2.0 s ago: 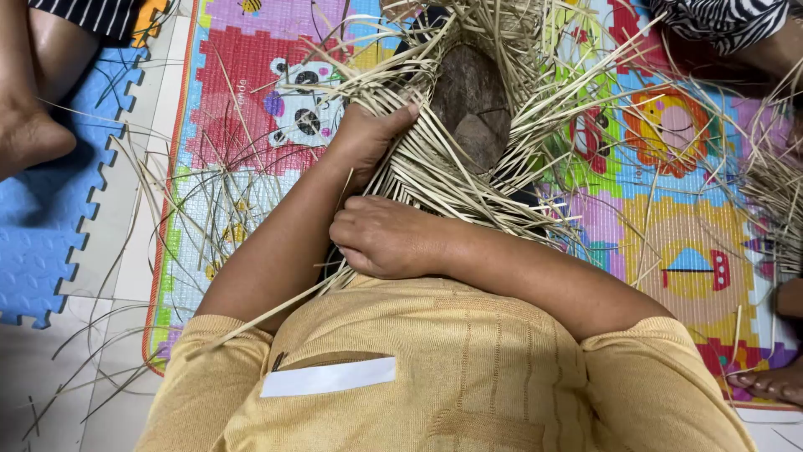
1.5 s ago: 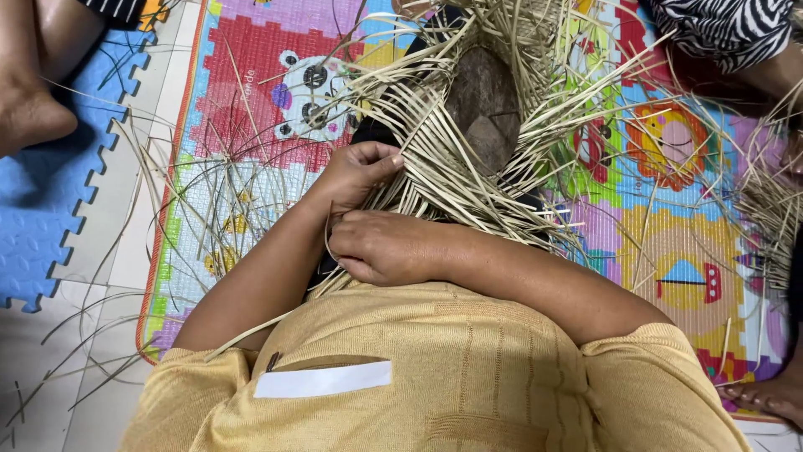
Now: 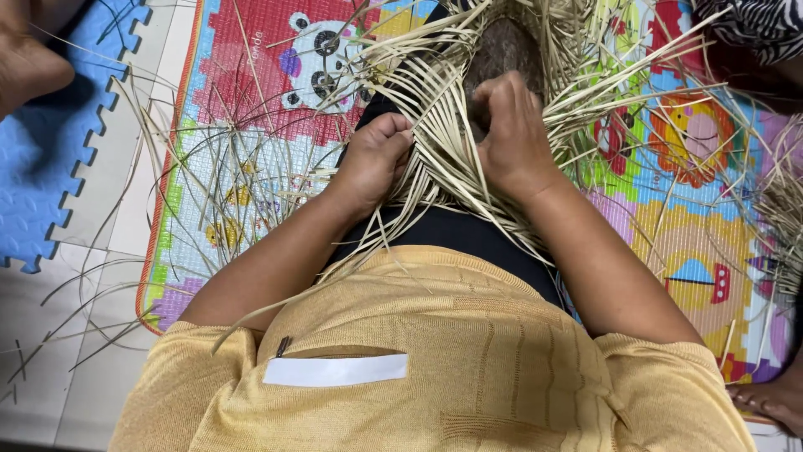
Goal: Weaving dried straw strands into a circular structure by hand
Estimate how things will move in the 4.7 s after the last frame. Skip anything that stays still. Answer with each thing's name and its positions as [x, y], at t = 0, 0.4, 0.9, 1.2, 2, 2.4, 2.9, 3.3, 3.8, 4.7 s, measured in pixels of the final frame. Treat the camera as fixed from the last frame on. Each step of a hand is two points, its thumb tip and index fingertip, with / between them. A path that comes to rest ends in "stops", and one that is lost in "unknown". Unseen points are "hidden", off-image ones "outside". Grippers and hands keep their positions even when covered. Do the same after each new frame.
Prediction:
left hand: [412, 137]/[418, 135] [411, 138]/[421, 137] [411, 135]/[419, 136] [412, 129]/[416, 133] [420, 126]/[425, 124] [415, 118]/[414, 117] [421, 112]/[417, 132] [421, 118]/[422, 122] [425, 118]/[427, 109] [422, 118]/[424, 106]
right hand: [477, 120]/[480, 96] [431, 110]/[424, 124] [432, 146]/[425, 140] [431, 142]/[428, 144] [429, 119]/[431, 113] [436, 128]/[426, 132] [414, 95]/[416, 104] [427, 103]/[430, 121] [417, 97]/[421, 108] [438, 88]/[441, 107]

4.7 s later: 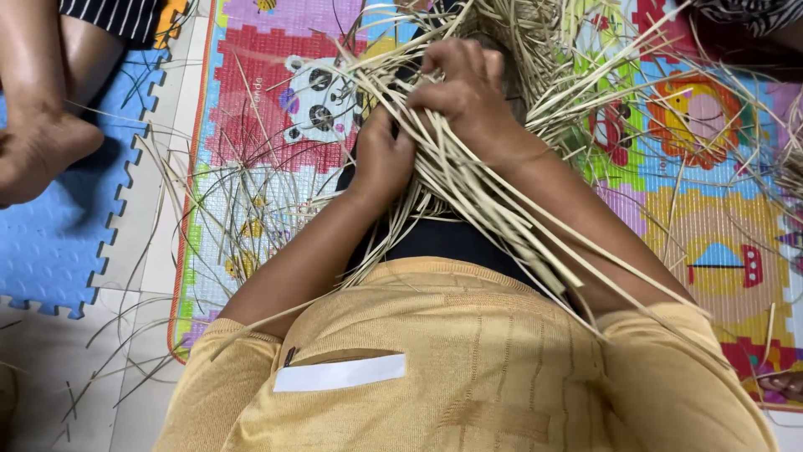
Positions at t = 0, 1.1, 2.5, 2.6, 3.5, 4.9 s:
left hand: [404, 133]/[404, 121] [405, 133]/[402, 118] [407, 119]/[409, 112] [400, 115]/[403, 107] [412, 115]/[412, 106] [410, 106]/[408, 97]
right hand: [412, 103]/[417, 119] [396, 89]/[398, 99] [416, 95]/[416, 101] [417, 109]/[427, 116] [427, 75]/[421, 82] [434, 109]/[433, 112]

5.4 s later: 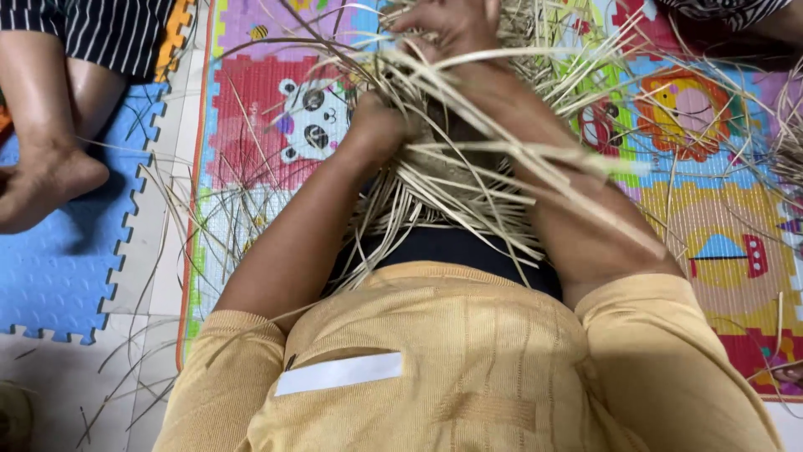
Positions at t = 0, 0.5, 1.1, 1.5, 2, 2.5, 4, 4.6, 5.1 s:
partly woven straw basket: [454, 113] [462, 108] [454, 104] [474, 100] [469, 95] [456, 107] [527, 122] [540, 129] [540, 129]
left hand: [402, 106]/[408, 100] [399, 94]/[404, 89] [406, 76]/[410, 73] [425, 98]/[426, 97] [423, 93]/[423, 93] [330, 21]/[331, 38] [360, 127]/[356, 143] [249, 260]/[252, 260] [264, 200]/[269, 194]
right hand: [399, 44]/[391, 39] [411, 75]/[419, 74] [445, 115]/[453, 125] [404, 159]/[418, 92] [441, 158]/[399, 128] [450, 214]/[446, 205] [637, 252]/[631, 251] [649, 267]/[659, 261] [612, 155]/[610, 155]

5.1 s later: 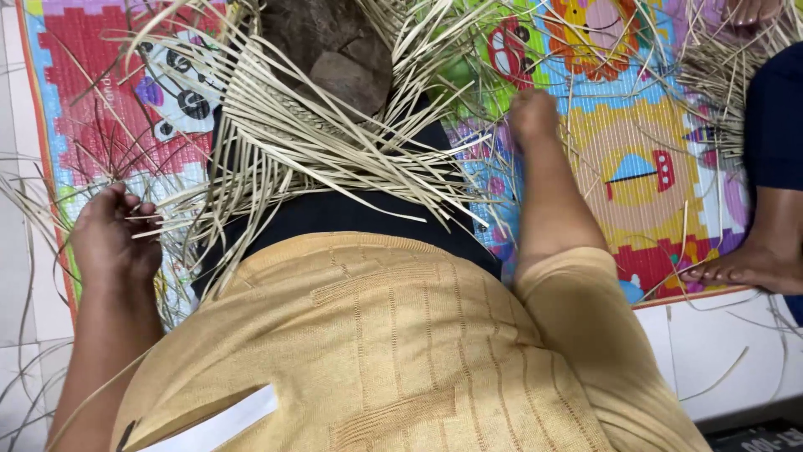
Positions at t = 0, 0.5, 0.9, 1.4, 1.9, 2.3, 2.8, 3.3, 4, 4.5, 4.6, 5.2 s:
single dried straw strand: hidden [581, 186] [611, 110] [454, 206] [131, 247] [251, 222] [372, 196] [352, 184] [397, 177] [400, 170] [401, 169] [346, 183]
left hand: [110, 192]/[116, 183] [54, 206]/[60, 204] [180, 136]/[173, 125] [407, 218]/[404, 217] outside/[8, 318] [206, 240]/[212, 230] [341, 188]/[338, 187] [181, 194]/[175, 202] [149, 199]/[152, 206] [112, 202]/[116, 208] [108, 204]/[111, 205] [325, 187]/[326, 173]
right hand: [517, 101]/[516, 101] [607, 154]/[608, 148] [633, 148]/[631, 133] [503, 202]/[495, 199] [565, 165]/[559, 167] [573, 123]/[572, 111] [412, 174]/[404, 155] [568, 146]/[564, 139] [664, 130]/[659, 133] [725, 131]/[719, 125] [726, 131]/[721, 125] [386, 206]/[356, 187]

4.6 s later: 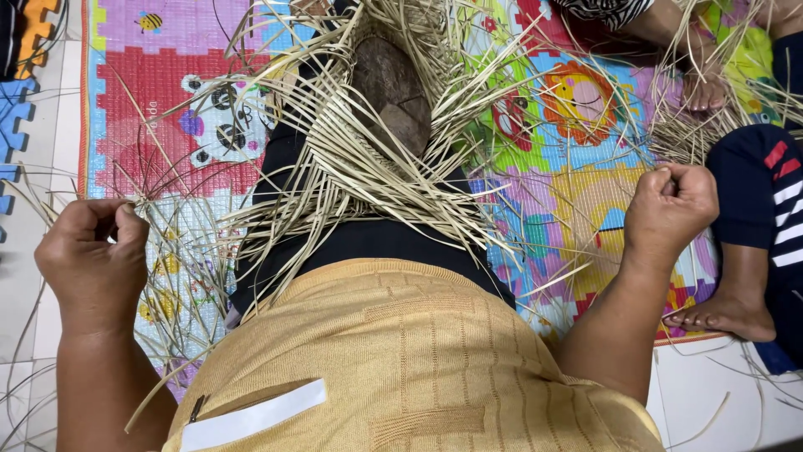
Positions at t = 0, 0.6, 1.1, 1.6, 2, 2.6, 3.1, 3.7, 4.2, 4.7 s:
partly woven straw basket: [379, 116] [379, 116] [379, 116] [379, 116] [379, 116] [379, 116] [379, 116] [379, 116] [376, 100] [375, 98]
single dried straw strand: [401, 192] [362, 198] [337, 219] [319, 120] [318, 126] [286, 159] [309, 143] [317, 121] [339, 86] hidden
left hand: [118, 210]/[121, 210] [342, 200]/[344, 188] [321, 219]/[315, 218] [275, 164]/[282, 160] [291, 167]/[293, 176] [246, 208]/[260, 223] [246, 232]/[260, 239] [286, 173]/[273, 161] [326, 98]/[307, 107] [324, 99]/[317, 103]
right hand: [666, 176]/[661, 171] [398, 219]/[371, 201] [350, 207]/[351, 204] [374, 84]/[373, 88] [362, 101]/[369, 103] [339, 102]/[339, 115] [370, 64]/[366, 62] [357, 73]/[356, 75] [357, 75]/[357, 78] [357, 56]/[356, 33]

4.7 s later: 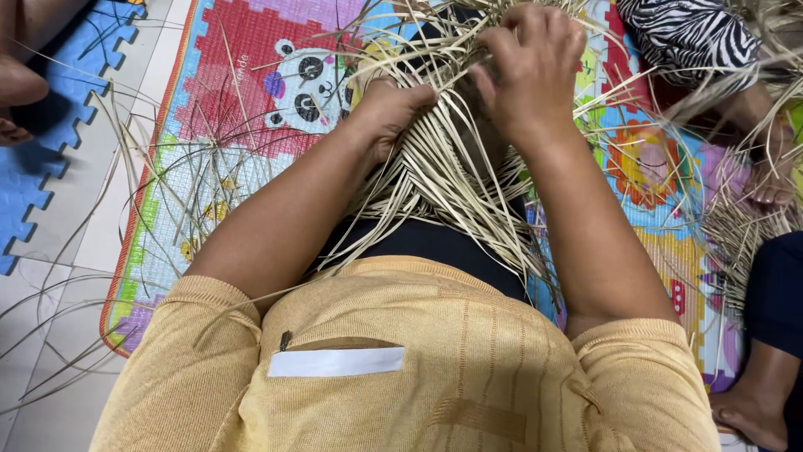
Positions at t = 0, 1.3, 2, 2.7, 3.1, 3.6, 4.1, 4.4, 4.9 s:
partly woven straw basket: [467, 110] [480, 127] [472, 116] stops
left hand: [430, 97]/[419, 99] [439, 99]/[426, 92] [434, 87]/[431, 99] [449, 86]/[426, 113] [436, 77]/[422, 107] [435, 91]/[427, 106] [443, 75]/[444, 94] [445, 91]/[435, 102] outside/[342, 2]
right hand: [477, 67]/[487, 47] [458, 85]/[440, 78] [460, 104]/[451, 104] [458, 79]/[453, 72] [470, 109]/[458, 104] [455, 39]/[461, 26] [464, 123]/[465, 123] [478, 112]/[451, 92] [472, 153]/[451, 153]

